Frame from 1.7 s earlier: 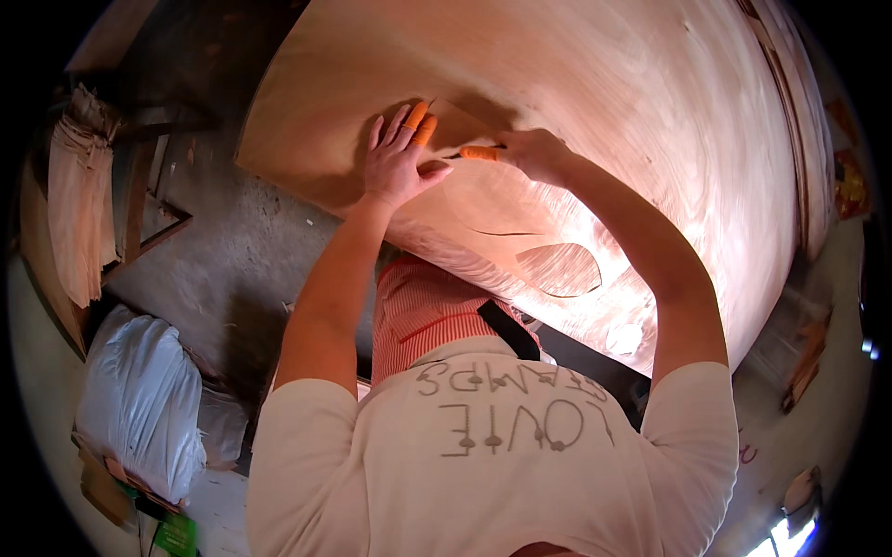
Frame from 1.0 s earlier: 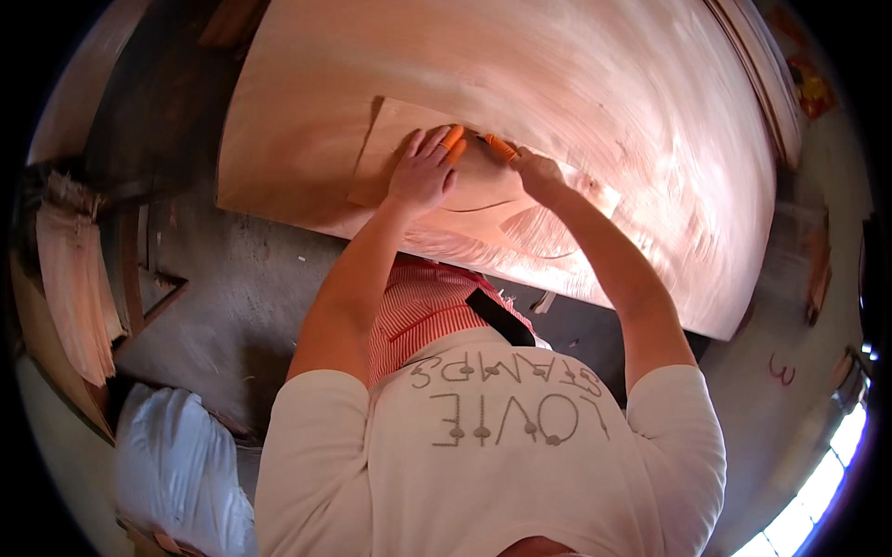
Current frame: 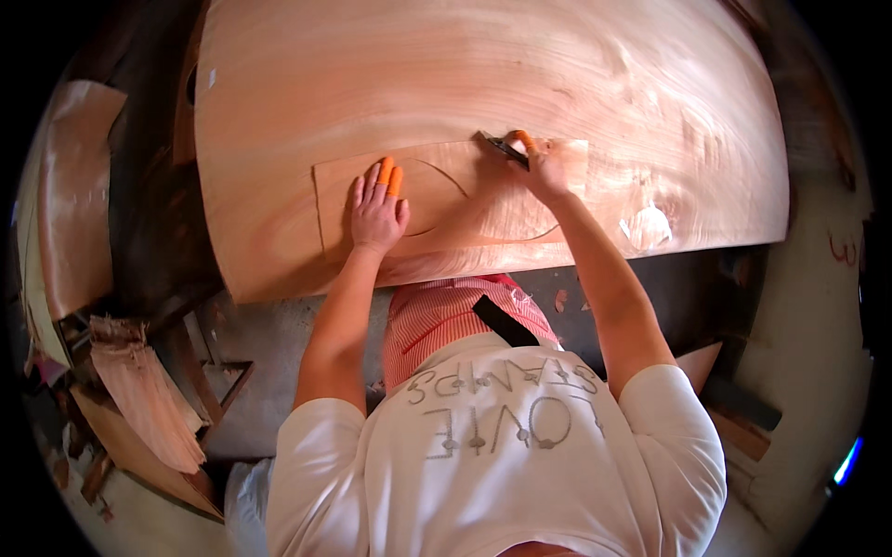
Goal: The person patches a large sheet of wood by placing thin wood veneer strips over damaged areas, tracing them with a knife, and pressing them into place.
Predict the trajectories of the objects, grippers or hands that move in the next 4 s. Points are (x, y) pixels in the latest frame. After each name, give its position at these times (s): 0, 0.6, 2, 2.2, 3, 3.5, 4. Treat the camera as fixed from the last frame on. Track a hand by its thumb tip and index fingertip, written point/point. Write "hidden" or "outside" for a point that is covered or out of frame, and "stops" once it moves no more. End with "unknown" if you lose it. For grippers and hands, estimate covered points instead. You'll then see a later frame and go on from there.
black knife: (505, 149) (536, 254) (623, 106) (596, 126) (511, 207) (569, 243) (559, 230)
veneer strip with cutouts: (481, 174) (495, 211) (571, 69) (550, 67) (691, 109) stops
leaf-shaped veneer patch: (422, 198) (411, 203) (407, 192) (410, 195) (442, 211) (510, 207) (512, 185)
damaged veneer cutout: hidden hidden hidden hidden (412, 176) (418, 193) (308, 150)
left hand: (402, 201)/(395, 170) (403, 205)/(401, 182) (424, 240)/(417, 200) (422, 237)/(418, 202) (440, 241)/(451, 229) (397, 220)/(380, 188) (267, 187)/(261, 186)
right hand: (512, 164)/(521, 136) (547, 258)/(542, 245) (615, 116)/(631, 107) (595, 131)/(603, 128) (491, 214)/(491, 213) (554, 235)/(557, 236) (544, 223)/(549, 225)

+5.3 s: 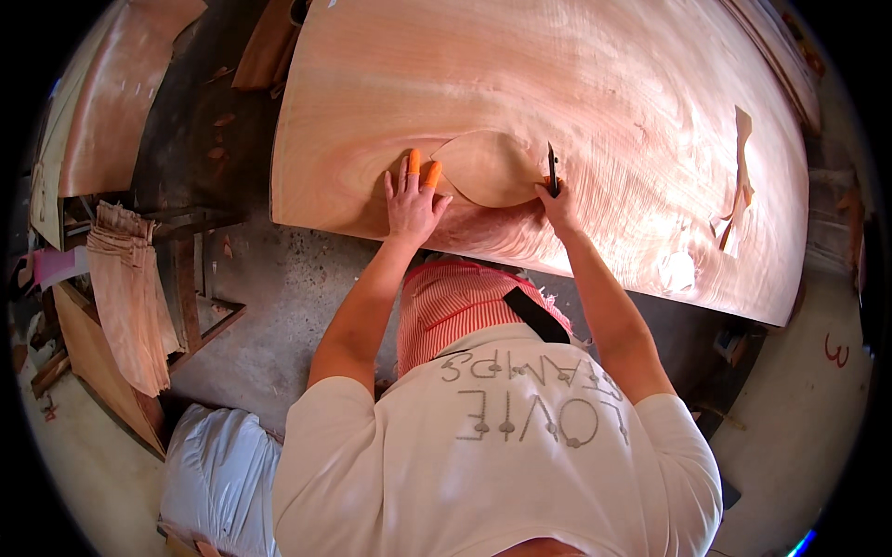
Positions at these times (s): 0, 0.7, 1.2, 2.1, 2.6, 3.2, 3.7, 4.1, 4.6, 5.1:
black knife: (552, 171) (596, 191) (690, 281) hidden (831, 334) (771, 275) (818, 311) (819, 320) (797, 307) (785, 306)
leaf-shaped veneer patch: (486, 168) (484, 168) (479, 168) (454, 164) (456, 162) (453, 153) (459, 160) (455, 166) (464, 160) (465, 171)
white tape strip: hidden hidden hidden hidden (858, 329) (837, 278) (855, 322) (850, 322) (803, 290) (779, 287)
left hand: (448, 198)/(437, 166) (444, 198)/(433, 165) (434, 199)/(425, 164) (433, 191)/(411, 159) (437, 198)/(406, 159) (438, 194)/(408, 157) (448, 191)/(420, 154) (446, 195)/(415, 161) (453, 191)/(424, 155) (451, 204)/(423, 167)
right hand: (535, 186)/(542, 183) (584, 198)/(591, 196) (684, 277)/(681, 272) unknown

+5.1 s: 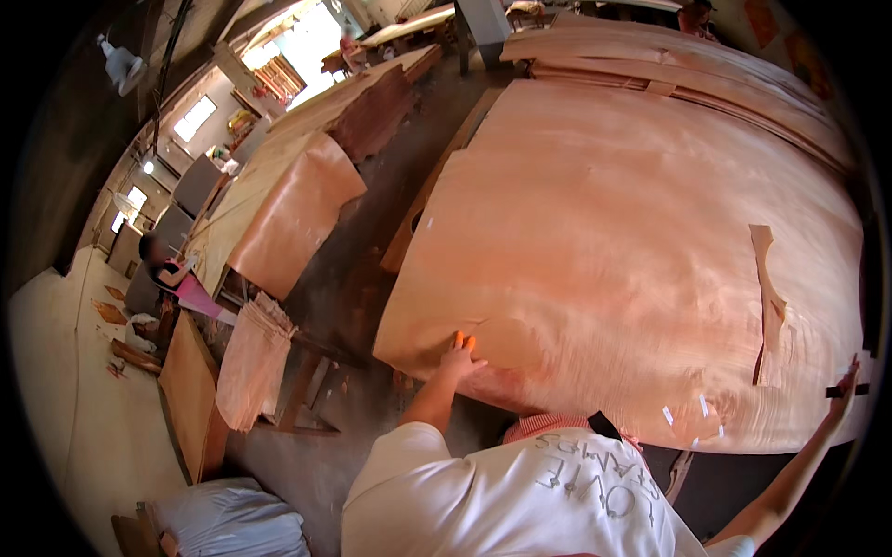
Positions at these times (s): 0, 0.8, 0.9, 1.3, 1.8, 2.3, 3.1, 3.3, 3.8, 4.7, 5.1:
black knife: (846, 391) (744, 366) (699, 368) (632, 393) (596, 416) (581, 387) (569, 359) (566, 366) (570, 383) (535, 325) (545, 324)
leaf-shaped veneer patch: (499, 343) (510, 341) (507, 343) (504, 336) (511, 341) (508, 337) (509, 340) (508, 339) (507, 339) (504, 339) (519, 345)
white tape strip: (818, 374) (700, 399) (656, 387) (582, 416) (570, 410) (557, 387) (548, 368) (546, 360) (549, 374) (514, 317) (528, 317)
left hand: (485, 364)/(471, 338) (487, 359)/(474, 337) (486, 359)/(472, 337) (524, 374)/(521, 344) (536, 385)/(538, 354) (534, 385)/(536, 354) (538, 390)/(539, 359) (538, 390)/(539, 359) (540, 393)/(550, 362) (511, 344)/(507, 323) (511, 337)/(518, 325)
right hand: (852, 367)/(853, 353) (741, 355)/(732, 355) (699, 355)/(688, 354) (619, 397)/(618, 402) (586, 417)/(580, 419) (565, 395)/(566, 401) (556, 355)/(554, 363) (552, 361)/(551, 368) (557, 382)/(555, 390) (523, 323)/(523, 332) (545, 333)/(550, 337)

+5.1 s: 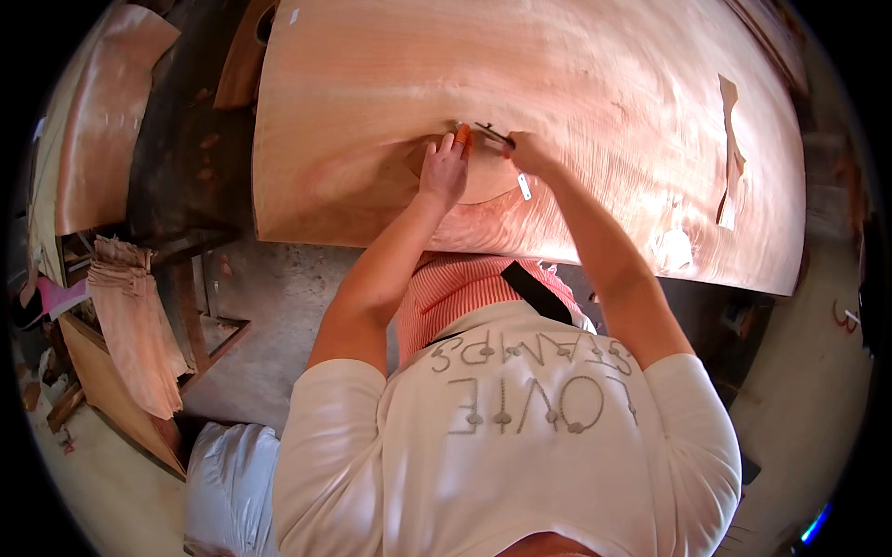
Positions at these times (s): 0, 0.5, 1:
black knife: (500, 138) (499, 212) (529, 193)
leaf-shaped veneer patch: (471, 170) (458, 169) (449, 166)
white tape strip: (482, 132) (487, 209) (477, 207)
left hand: (459, 162)/(466, 142) (479, 239)/(478, 219) (468, 218)/(464, 193)
right hand: (503, 150)/(509, 155) (484, 218)/(483, 227) (520, 205)/(520, 211)

